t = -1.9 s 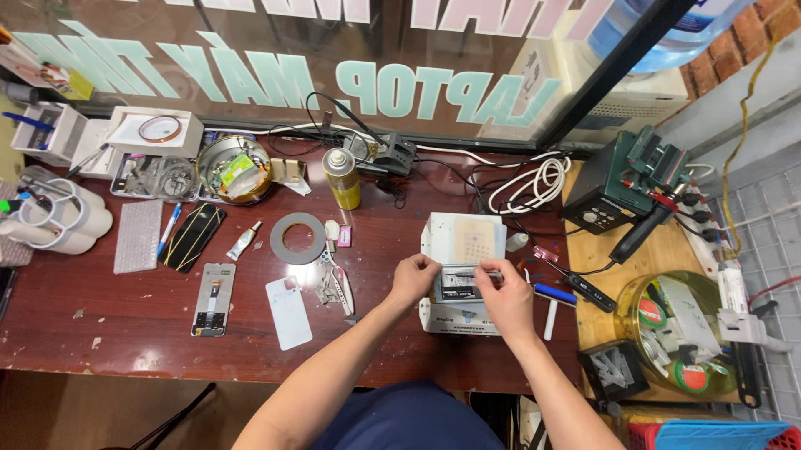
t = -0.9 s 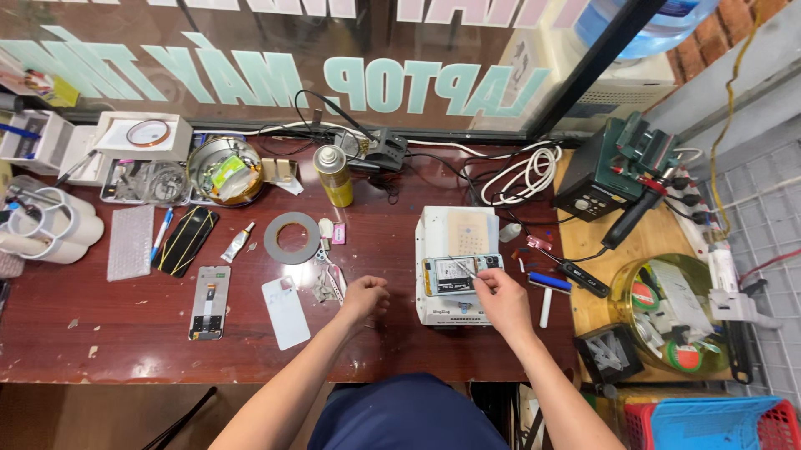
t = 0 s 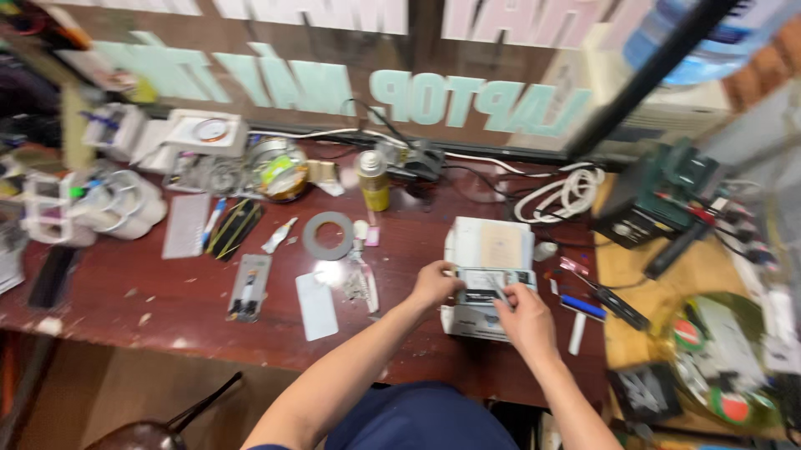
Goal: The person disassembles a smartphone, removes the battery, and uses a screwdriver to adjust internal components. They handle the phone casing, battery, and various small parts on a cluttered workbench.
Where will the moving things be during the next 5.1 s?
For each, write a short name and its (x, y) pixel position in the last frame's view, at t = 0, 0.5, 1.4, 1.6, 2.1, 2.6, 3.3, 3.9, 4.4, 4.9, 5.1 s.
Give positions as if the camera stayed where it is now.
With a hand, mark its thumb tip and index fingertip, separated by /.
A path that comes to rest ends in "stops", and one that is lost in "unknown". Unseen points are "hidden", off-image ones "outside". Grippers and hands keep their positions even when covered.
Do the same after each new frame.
opened smartphone body with exposed battery: (493, 286) (492, 284) (492, 284) (492, 283) (489, 287) (489, 283) (494, 288) (493, 289) (495, 285) (501, 280) (508, 280)
dark metal precision screwdriver: (502, 295) (497, 290) (497, 290) (496, 288) (501, 279) (492, 266) (490, 268) (570, 276) (546, 313) (554, 315) (552, 314)
left hand: (462, 282)/(459, 271) (459, 269)/(457, 272) (462, 270)/(458, 271) (459, 271)/(457, 271) (464, 281)/(464, 279) (466, 282)/(467, 275) (466, 281)/(467, 275) (462, 279)/(463, 279) (461, 271)/(465, 277) (463, 268)/(468, 274) (474, 268)/(477, 272)
right hand: (496, 302)/(506, 292) (494, 301)/(504, 291) (494, 301)/(505, 290) (493, 301)/(504, 290) (507, 279)/(497, 263) (492, 264)/(487, 259) (487, 268)/(486, 265) (552, 279)/(553, 268) (524, 317)/(527, 307) (529, 321)/(535, 306) (528, 316)/(533, 304)

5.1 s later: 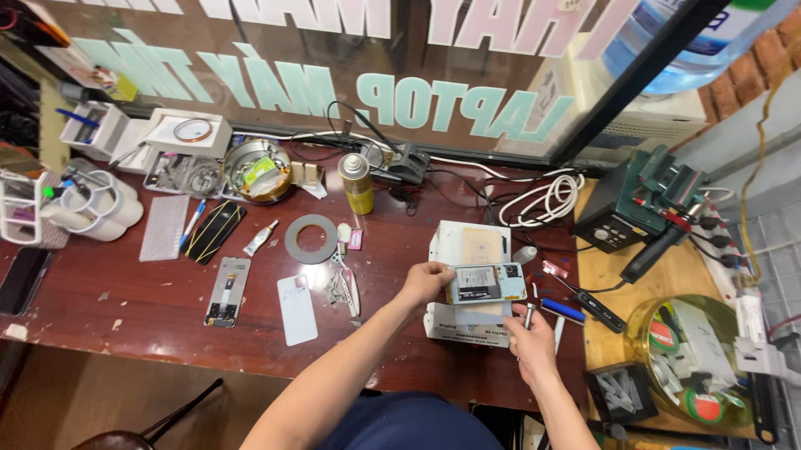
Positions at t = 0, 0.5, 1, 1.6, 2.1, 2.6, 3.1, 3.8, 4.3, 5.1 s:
opened smartphone body with exposed battery: (486, 283) (477, 282) (470, 267) (470, 267) hidden hidden hidden hidden hidden hidden
dark metal precision screwdriver: (528, 318) (527, 301) (380, 289) (251, 278) (202, 247) (160, 226) (129, 235) (127, 231) (113, 233) (10, 219)
left hand: (453, 270)/(456, 274) (438, 272)/(429, 270) (373, 276)/(371, 280) (239, 285)/(247, 287) (197, 253)/(205, 255) (157, 227)/(165, 233) (123, 232)/(128, 235) (118, 232)/(120, 240) (97, 236)/(103, 243) (5, 225)/(15, 224)
right hand: (505, 319)/(510, 307) (533, 293)/(517, 285) (379, 296)/(379, 285) (259, 271)/(259, 269) (205, 244)/(211, 244) (170, 221)/(170, 224) (132, 225)/(132, 230) (134, 232)/(133, 231) (129, 232)/(125, 230) (11, 219)/(5, 219)

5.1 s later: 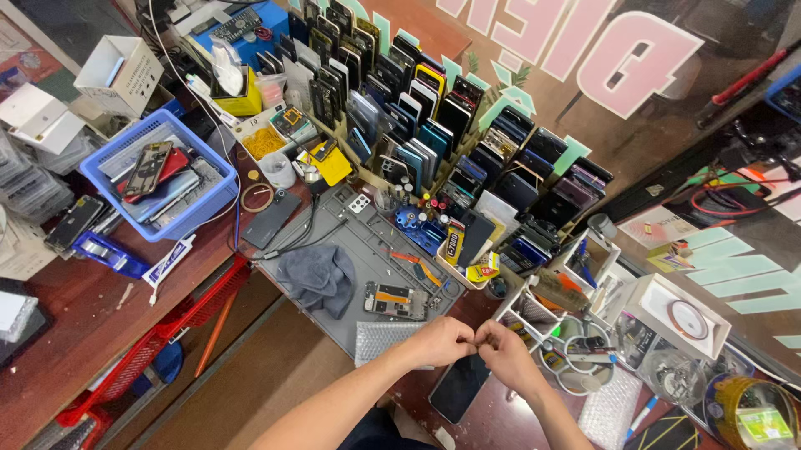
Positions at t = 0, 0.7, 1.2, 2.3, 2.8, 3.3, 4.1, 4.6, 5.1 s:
dark metal precision screwdriver: (476, 344) (400, 248) (400, 220) hidden hidden hidden hidden hidden hidden
silver precision screwdriver with round cap: hidden hidden hidden hidden (400, 202) (427, 262) (414, 291) (401, 305) (424, 367)
slim metal screwdriver: hidden hidden hidden hidden hidden (467, 285) (441, 300) (442, 310) (464, 363)
left hand: (472, 350)/(469, 344) (404, 247)/(403, 250) (408, 223)/(405, 218) (414, 213)/(415, 194) (410, 211)/(401, 208) (436, 267)/(442, 261) (431, 260)/(433, 264) (430, 287)/(430, 286) (454, 345)/(450, 342)
right hand: (478, 345)/(473, 342) (448, 303)/(446, 295) (447, 308)/(444, 302) (446, 313)/(442, 307) (443, 311)/(439, 305) (464, 278)/(455, 276) (448, 300)/(437, 295) (440, 311)/(437, 312) (464, 372)/(461, 363)

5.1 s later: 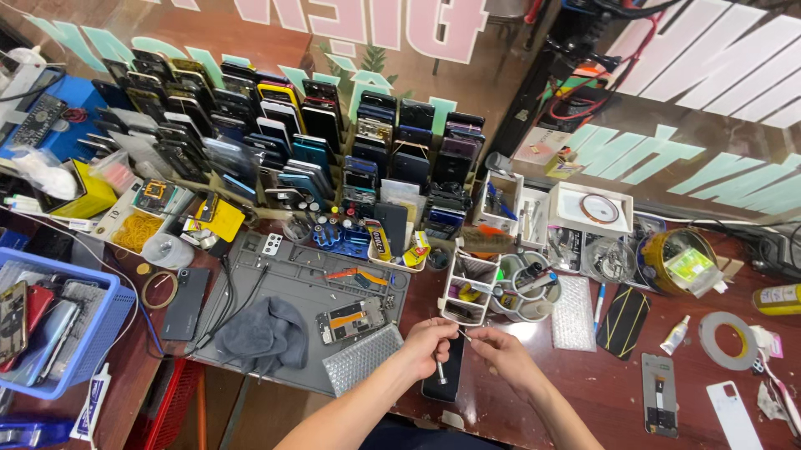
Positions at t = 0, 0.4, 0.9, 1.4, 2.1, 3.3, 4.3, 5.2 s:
silver precision screwdriver with round cap: (439, 364) (476, 365) (599, 421) (637, 428) (679, 371) (673, 353) stops
slim metal screwdriver: (471, 337) (534, 356) (692, 442) outside outside outside outside outside
left hand: (454, 326)/(450, 326) (504, 332)/(501, 330) (671, 409)/(663, 405) (706, 424)/(703, 422) (738, 388)/(728, 378) outside outside outside
right hand: (475, 345)/(468, 338) (538, 363)/(528, 350) outside/(687, 432) outside outside outside outside outside

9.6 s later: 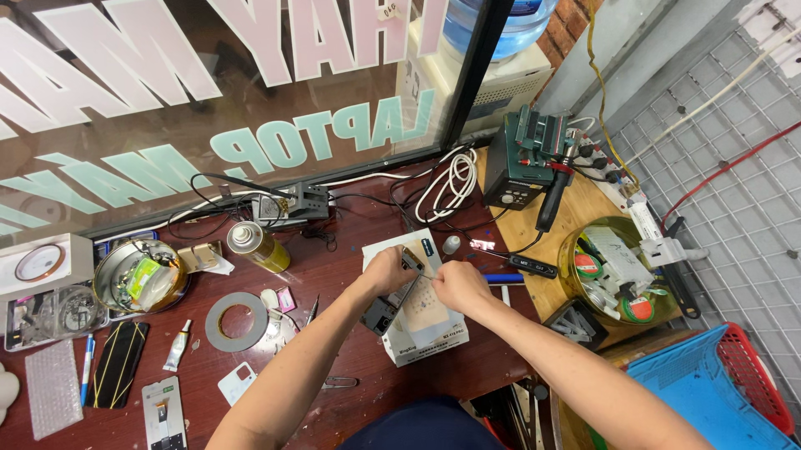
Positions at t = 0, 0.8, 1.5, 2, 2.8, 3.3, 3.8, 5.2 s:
right hand: (435, 284)/(441, 288) (437, 281)/(440, 279) (439, 287)/(437, 275) (439, 289)/(434, 272) (441, 281)/(436, 278) (433, 276)/(437, 268) (420, 276)/(422, 259) (443, 287)/(444, 283)

